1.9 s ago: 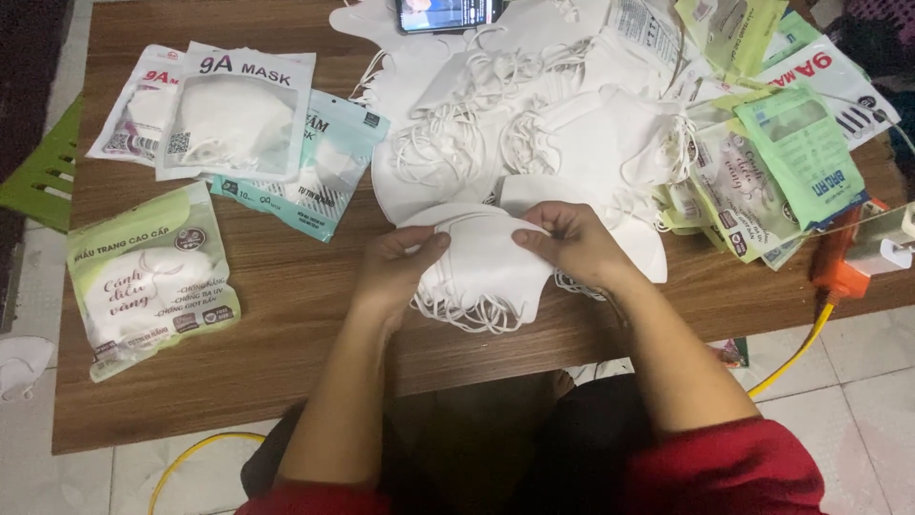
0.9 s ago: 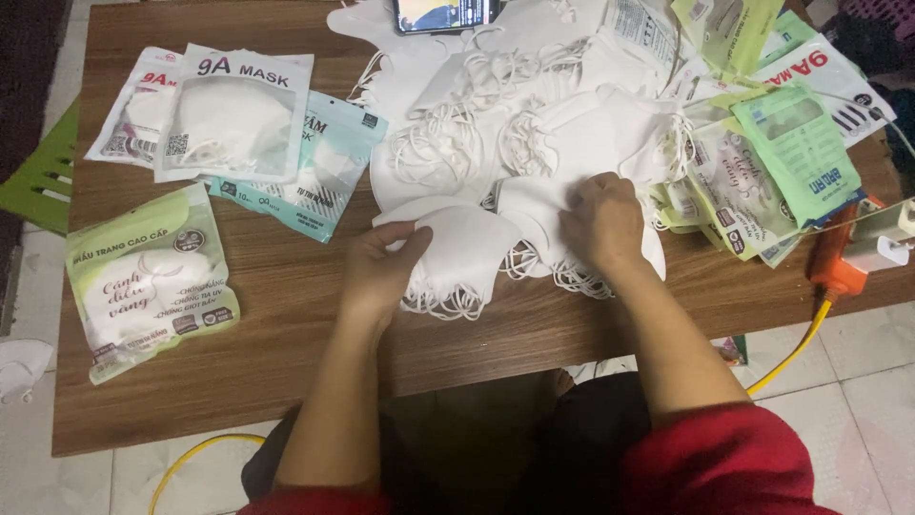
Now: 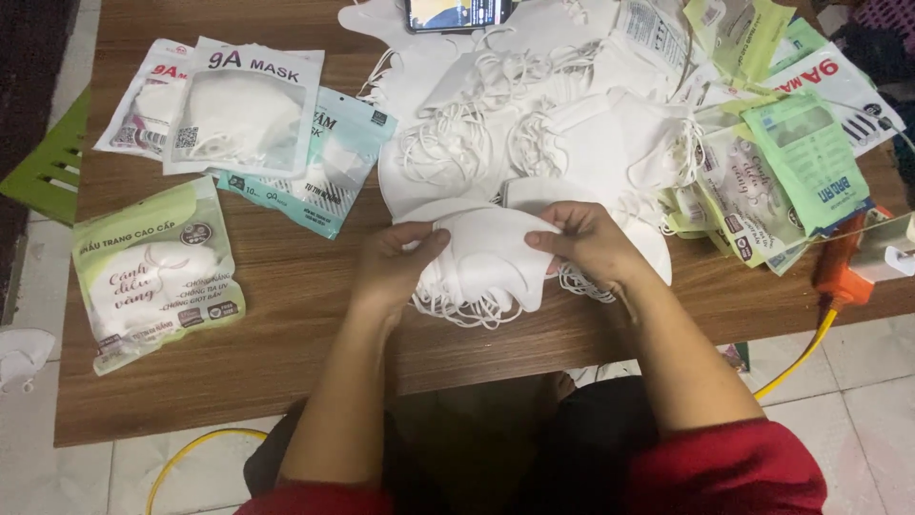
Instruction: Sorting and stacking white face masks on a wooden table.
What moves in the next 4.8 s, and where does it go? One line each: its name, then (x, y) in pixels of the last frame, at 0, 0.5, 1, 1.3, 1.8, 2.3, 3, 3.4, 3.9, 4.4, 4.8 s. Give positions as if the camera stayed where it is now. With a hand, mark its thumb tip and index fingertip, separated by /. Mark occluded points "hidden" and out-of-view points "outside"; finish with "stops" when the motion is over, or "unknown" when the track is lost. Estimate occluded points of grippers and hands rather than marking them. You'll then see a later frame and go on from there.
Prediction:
stack of white face masks: (460, 260) (470, 261) (442, 244) (442, 248) (453, 250) (465, 262) (459, 253) (450, 248) (467, 269) (453, 262) (471, 267)
white face mask: hidden hidden (542, 213) (545, 214) (565, 193) (495, 256) hidden hidden hidden hidden hidden
white face mask: hidden hidden hidden hidden hidden hidden hidden (542, 214) (566, 207) (530, 230) (497, 255)
left hand: (442, 236)/(438, 231) (460, 239)/(446, 236) (422, 227)/(415, 224) (424, 227)/(416, 224) (427, 227)/(419, 225) (442, 235)/(436, 231) (429, 230)/(420, 228) (424, 232)/(417, 227) (452, 241)/(435, 234) (444, 234)/(439, 218) (451, 234)/(449, 217)
right hand: (529, 238)/(531, 233) (519, 241)/(522, 234) (543, 217)/(556, 202) (565, 222)/(582, 183) (608, 172)/(620, 167) (527, 225)/(536, 219) (540, 218)/(550, 200) (559, 223)/(577, 186) (595, 193)/(606, 186) (557, 205)/(563, 196) (528, 229)/(533, 225)

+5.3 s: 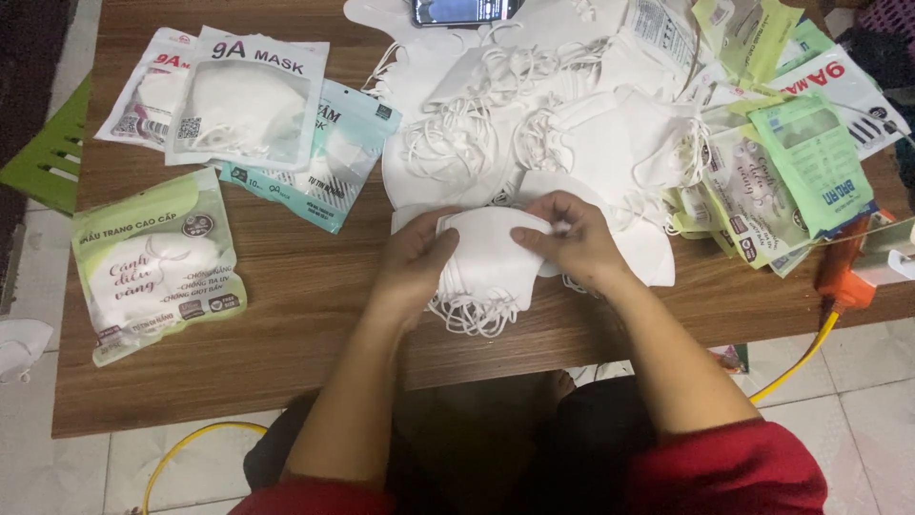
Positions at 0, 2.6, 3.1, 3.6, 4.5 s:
stack of white face masks: (483, 262) (461, 239) (455, 239) (466, 232) (424, 243)
left hand: (454, 234)/(458, 211) (442, 216)/(446, 209) (436, 211)/(443, 204) (426, 202)/(426, 195) (393, 221)/(399, 221)

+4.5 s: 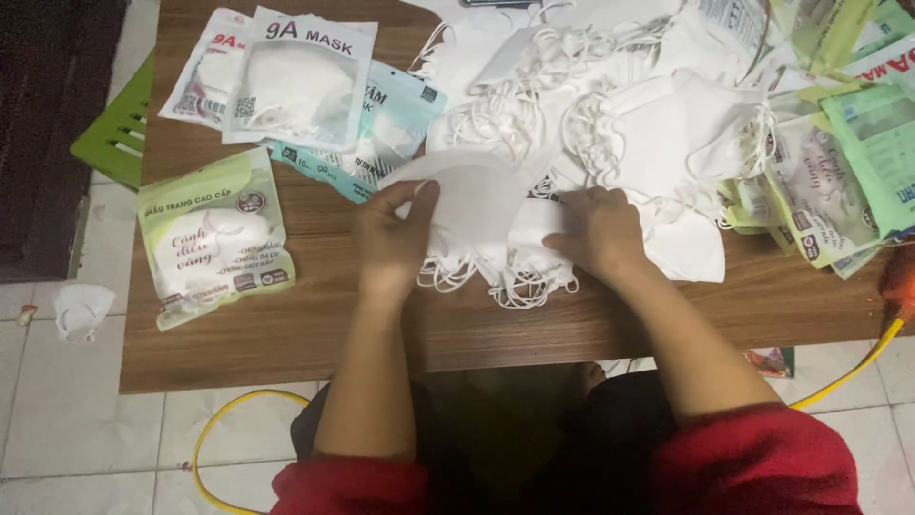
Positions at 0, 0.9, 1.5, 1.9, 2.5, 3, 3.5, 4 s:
stack of white face masks: (460, 212) (477, 239) (506, 251) (446, 197) (454, 205) (477, 230) (502, 239) (474, 212)
white face mask: (535, 226) (536, 238) (516, 250) hidden hidden hidden hidden hidden
left hand: (429, 188)/(435, 188) (478, 210)/(477, 211) (482, 213)/(484, 213) (409, 187)/(415, 175) (418, 190)/(427, 182) (461, 203)/(466, 198) (475, 203)/(478, 203) (444, 193)/(446, 186)
right hand: (554, 242)/(567, 201) (575, 209)/(571, 202) (542, 224)/(543, 218) (553, 226)/(563, 199) (560, 227)/(564, 208) (560, 219)/(567, 213) (536, 231)/(545, 223) (540, 220)/(551, 207)

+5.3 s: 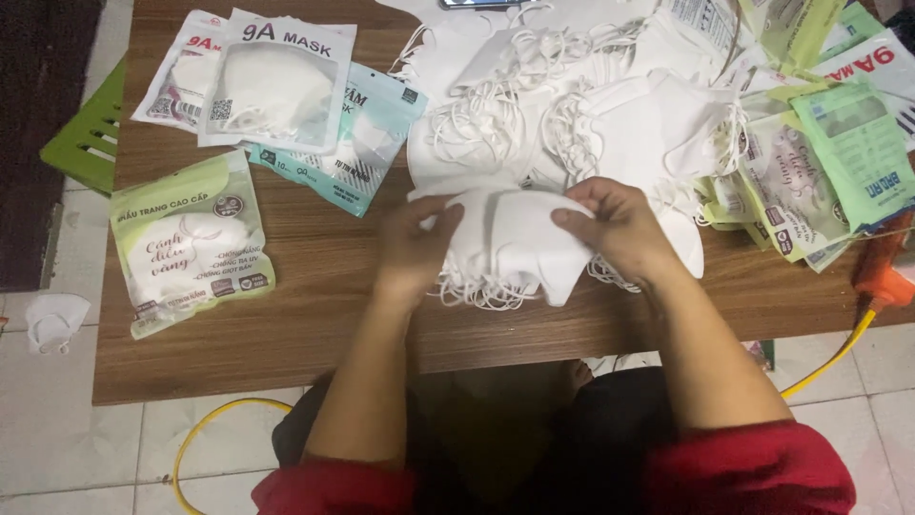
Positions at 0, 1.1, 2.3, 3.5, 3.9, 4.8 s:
stack of white face masks: (469, 240) (433, 194) (473, 246) (431, 192) (459, 207) (500, 246)
small stack of white face masks: (513, 258) (513, 258) hidden (488, 261) (489, 266) hidden
left hand: (460, 208)/(454, 203) (392, 181)/(397, 173) (466, 213)/(458, 208) (393, 183)/(396, 172) (416, 191)/(418, 184) (483, 214)/(473, 210)
right hand: (560, 215)/(563, 204) (530, 240)/(538, 215) (557, 216)/(556, 208) (513, 238)/(518, 218) (503, 252)/(513, 222) (653, 161)/(649, 147)

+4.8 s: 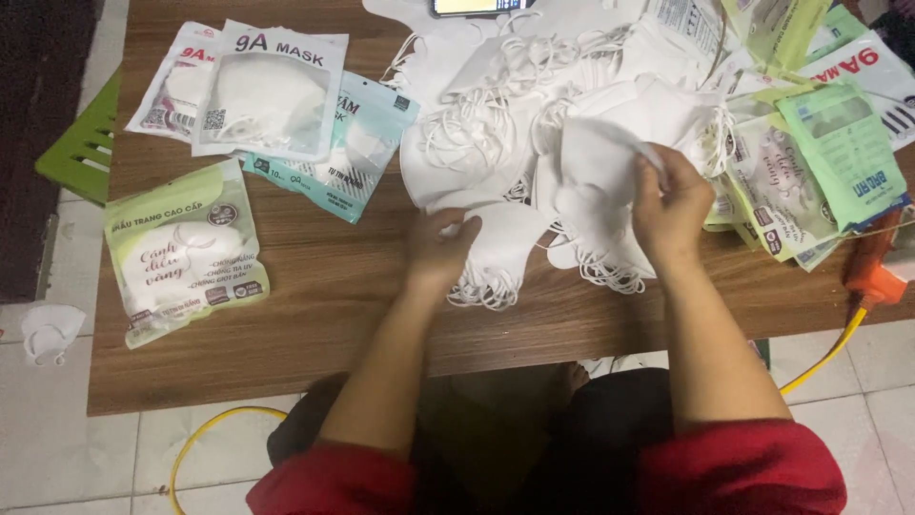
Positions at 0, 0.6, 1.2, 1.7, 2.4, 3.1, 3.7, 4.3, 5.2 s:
stack of white face masks: (493, 246) (495, 246) (496, 239) (508, 245) (359, 159) (459, 216) (455, 217) (468, 228) (465, 224)
white face mask: (598, 169) (516, 232) (502, 229) hidden hidden hidden hidden hidden hidden
small stack of white face masks: hidden hidden hidden hidden (457, 232) (562, 201) (585, 178) stops
white face mask: hidden hidden hidden hidden hidden hidden (553, 195) (479, 228) (476, 225)
left hand: (476, 214)/(466, 211) (467, 205)/(468, 194) (471, 217)/(467, 187) (487, 245)/(500, 223) (347, 185)/(340, 156) (446, 222)/(450, 196) (454, 205)/(452, 200) (441, 206)/(442, 208) (439, 204)/(438, 207)
right hand: (642, 161)/(638, 148) (547, 211)/(544, 214) (525, 214)/(552, 181) (526, 219)/(530, 215) (464, 244)/(494, 196) (589, 205)/(614, 157) (587, 186)/(589, 174) (564, 197)/(568, 175) (582, 190)/(581, 168)

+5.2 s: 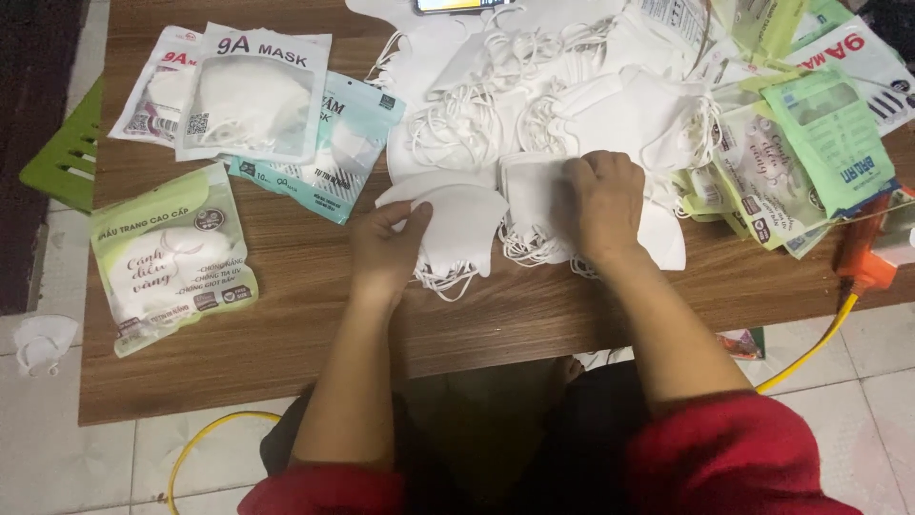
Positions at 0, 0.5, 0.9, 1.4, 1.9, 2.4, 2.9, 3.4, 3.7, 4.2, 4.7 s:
stack of white face masks: (452, 225) (457, 236) (470, 247) (481, 251) (475, 250) (460, 242) (453, 238) (465, 245) (472, 248) (452, 231) (455, 238)
white face mask: (543, 190) (534, 229) (501, 244) (496, 251) (490, 250) hidden hidden hidden hidden hidden hidden
white face mask: hidden hidden hidden hidden hidden (540, 192) (553, 184) (496, 242) (493, 242) hidden hidden
left hand: (425, 206)/(425, 209) (444, 212)/(432, 213) (455, 220)/(451, 222) (458, 223)/(459, 227) (449, 221)/(449, 226) (430, 219)/(431, 220) (430, 214)/(431, 215) (440, 216)/(441, 218) (448, 218)/(448, 220) (429, 212)/(423, 214) (430, 216)/(431, 216)
right hand: (571, 187)/(568, 165) (553, 196)/(558, 183) (524, 215)/(527, 208) (515, 221)/(516, 213) (519, 215)/(520, 207) (567, 200)/(578, 169) (582, 179)/(596, 165) (522, 228)/(526, 216) (516, 226)/(523, 216) (539, 194)/(551, 172) (565, 194)/(567, 172)

